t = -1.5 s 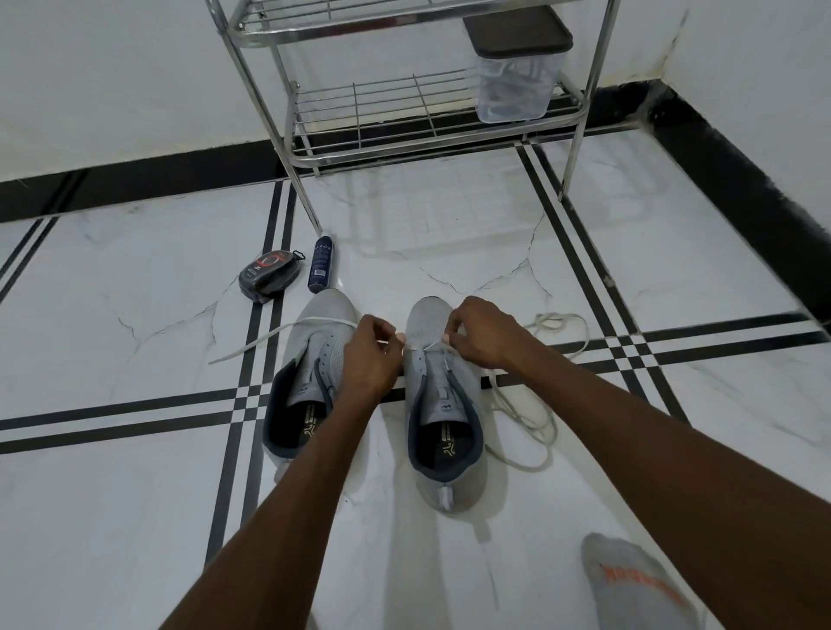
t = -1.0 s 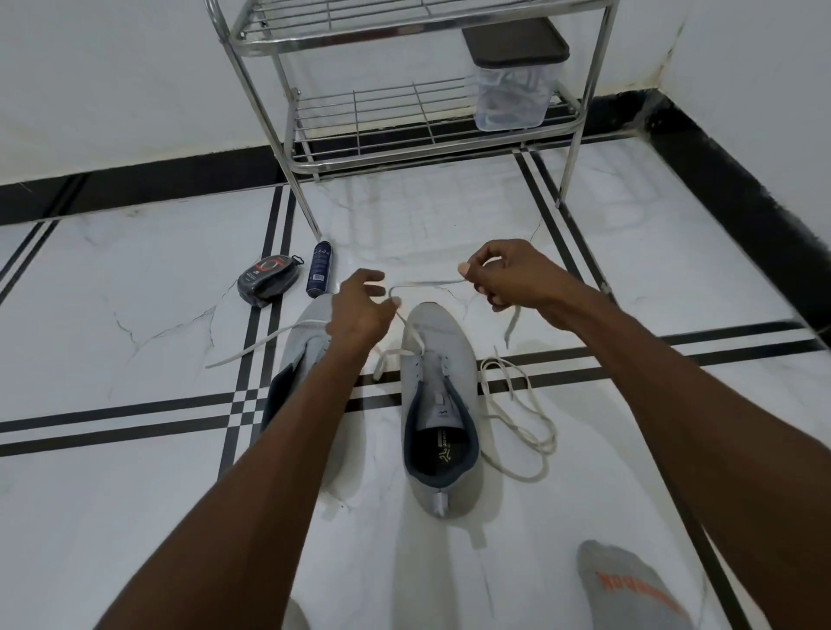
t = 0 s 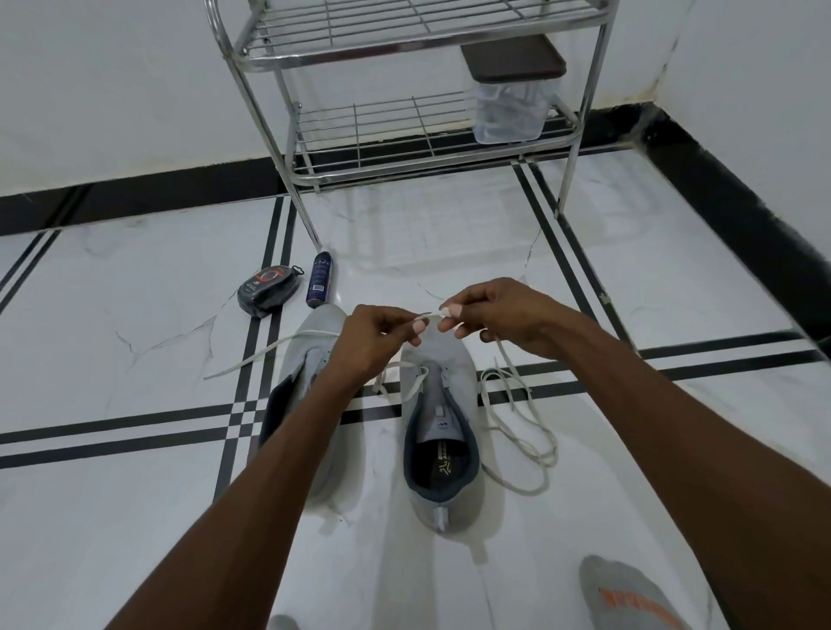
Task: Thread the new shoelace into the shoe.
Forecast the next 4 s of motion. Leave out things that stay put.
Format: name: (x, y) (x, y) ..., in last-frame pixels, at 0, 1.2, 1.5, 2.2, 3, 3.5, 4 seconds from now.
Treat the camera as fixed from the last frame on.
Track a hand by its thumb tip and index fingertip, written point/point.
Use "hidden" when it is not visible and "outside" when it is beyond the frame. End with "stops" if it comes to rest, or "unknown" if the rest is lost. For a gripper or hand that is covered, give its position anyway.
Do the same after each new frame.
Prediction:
white shoelace: (428, 316) (427, 322) (429, 324) (419, 333) (423, 331) (393, 335) (405, 337)
left hand: (423, 319)/(427, 325) (420, 325)/(417, 317) (422, 324)/(423, 325) (414, 323)/(413, 325) (411, 323)/(411, 326) (331, 303)/(334, 301) (390, 325)/(397, 307)
right hand: (451, 309)/(445, 313) (438, 326)/(442, 305) (441, 330)/(440, 308) (426, 335)/(427, 335) (424, 322)/(427, 321) (454, 331)/(456, 334) (448, 313)/(450, 311)

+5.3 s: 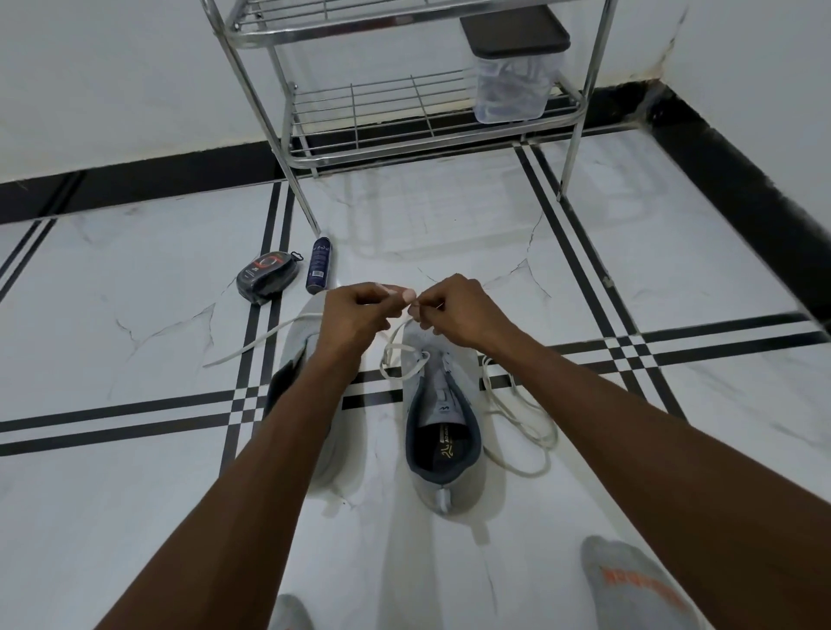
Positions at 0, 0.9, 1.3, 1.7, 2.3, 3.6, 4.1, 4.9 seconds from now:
white shoelace: (403, 325) (409, 337) (431, 336) (436, 340) (436, 344) (440, 350) (445, 344) (430, 356)
left hand: (410, 293)/(403, 299) (398, 309)/(403, 311) (432, 347)/(438, 346) (438, 352)/(438, 351) (434, 354)/(436, 354) (453, 347)/(444, 382) (444, 363)/(444, 363) (394, 331)/(400, 341)
right hand: (416, 304)/(414, 315) (440, 360)/(459, 368) (461, 361)/(451, 360) (461, 363)/(450, 355) (449, 363)/(448, 364) (451, 357)/(452, 358) (471, 347)/(469, 340) (459, 345)/(456, 342)

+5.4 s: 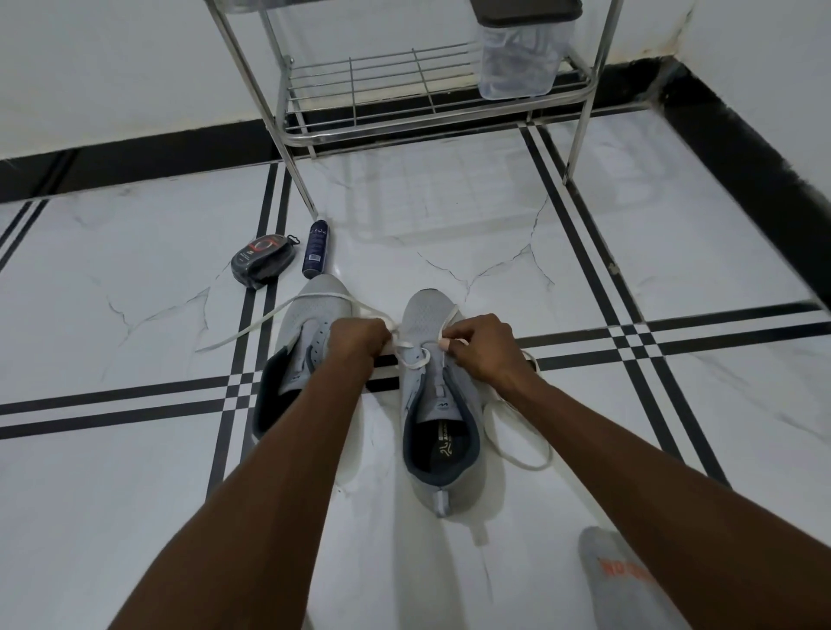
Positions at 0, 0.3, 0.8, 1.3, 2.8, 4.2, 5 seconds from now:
white shoelace: (413, 346) (407, 334) (386, 332) (417, 340) (438, 347) (410, 342) (412, 345)
left hand: (387, 340)/(385, 335) (383, 289)/(376, 263) (345, 292)/(343, 282) (391, 318)/(404, 308) (434, 362)/(433, 365) (376, 334)/(373, 315) (394, 355)/(390, 353)
right hand: (447, 342)/(444, 338) (456, 345)/(443, 341) (442, 349)/(442, 301) (446, 351)/(429, 332) (489, 314)/(484, 321) (450, 351)/(440, 340) (454, 345)/(451, 348)

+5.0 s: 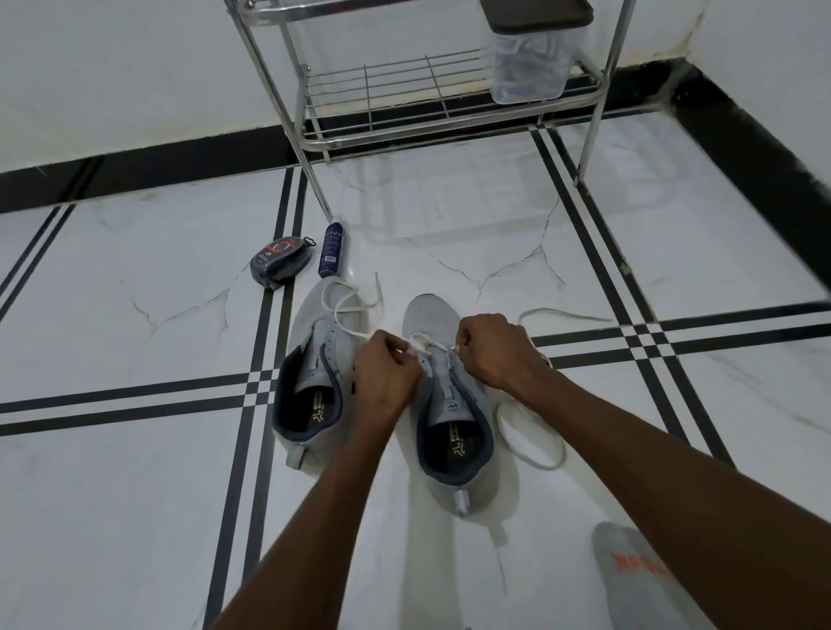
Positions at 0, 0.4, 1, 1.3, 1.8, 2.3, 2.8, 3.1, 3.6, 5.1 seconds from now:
white shoelace: (426, 343) (452, 340) (449, 342) (449, 347) (449, 343) (450, 344) (450, 343) (448, 333) (465, 248) outside
left hand: (409, 352)/(405, 351) (435, 363)/(423, 354) (441, 345)/(433, 351) (434, 333)/(429, 351) (425, 336)/(426, 352) (429, 334)/(429, 350) (421, 333)/(423, 348) (431, 313)/(440, 321) (397, 171)/(426, 181) outside
right hand: (467, 343)/(464, 346) (494, 314)/(492, 328) (469, 327)/(490, 345) (463, 330)/(476, 344) (486, 313)/(491, 327) (480, 319)/(480, 321) (473, 321)/(476, 327) (459, 308)/(451, 320) (473, 153)/(446, 177) outside

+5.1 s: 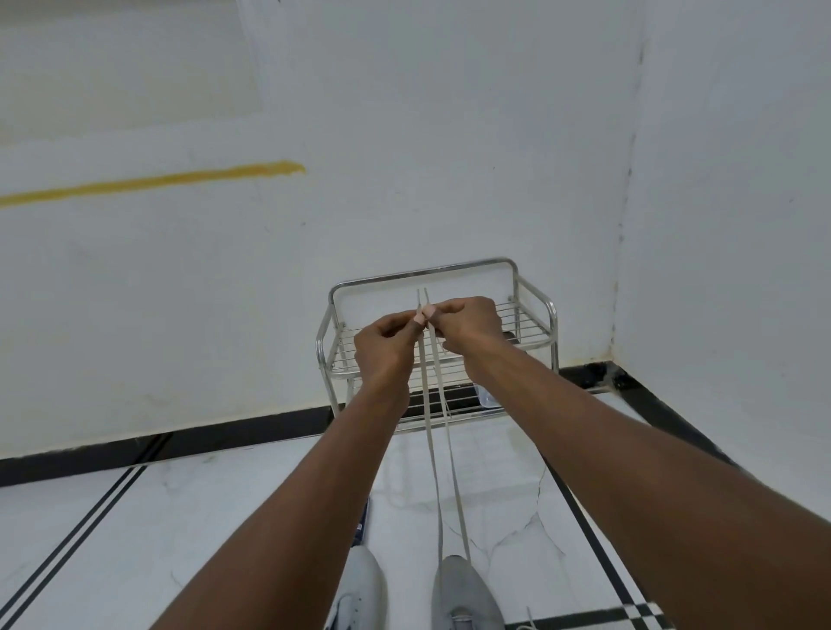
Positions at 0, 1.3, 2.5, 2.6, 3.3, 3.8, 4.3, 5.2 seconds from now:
grey sneaker: (465, 608) (465, 608) (465, 608) (465, 608) outside (460, 578) stops
white shoelace: (435, 416) (462, 596) (466, 622) (466, 621) (468, 549) (447, 438) (434, 416) (458, 597)
left hand: (427, 311)/(420, 312) (408, 550)/(373, 556) (443, 602)/(446, 625) (441, 602)/(445, 624) (426, 491)/(442, 497) (408, 348)/(423, 356) (413, 301)/(413, 303) (407, 510)/(409, 515)
right hand: (422, 308)/(423, 312) (484, 540)/(504, 535) (479, 591)/(492, 610) (478, 593)/(489, 609) (467, 476)/(449, 486) (443, 342)/(428, 354) (421, 300)/(416, 305) (471, 506)/(472, 517)

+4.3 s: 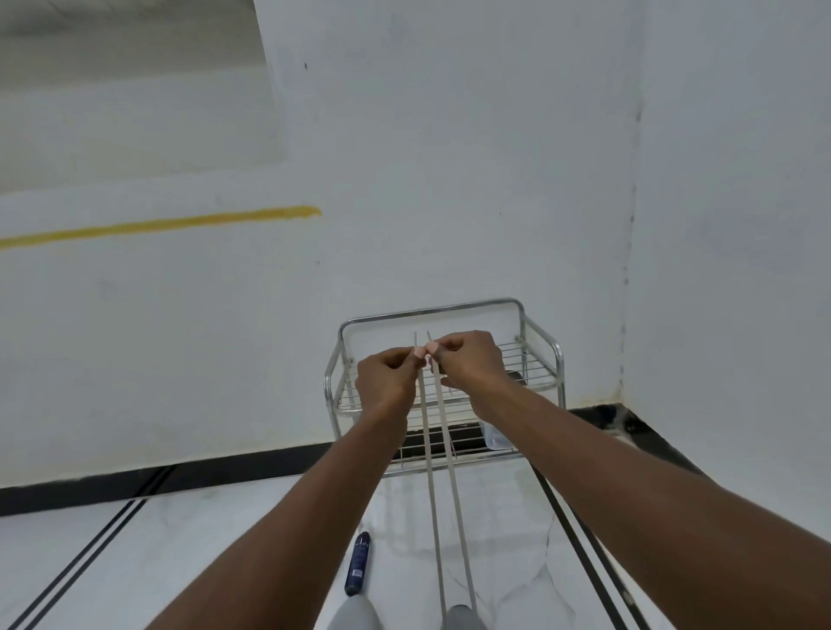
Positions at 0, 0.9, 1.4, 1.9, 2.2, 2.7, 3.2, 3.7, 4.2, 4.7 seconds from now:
grey sneaker: (464, 621) (464, 621) outside outside outside outside outside stops
white shoelace: (440, 461) outside outside outside outside outside outside outside outside (428, 623)
left hand: (422, 346)/(421, 348) (411, 559)/(412, 565) outside outside outside outside/(403, 627) outside outside outside outside
right hand: (429, 345)/(424, 350) (477, 557)/(477, 570) outside outside outside outside outside outside outside (452, 622)/(458, 581)

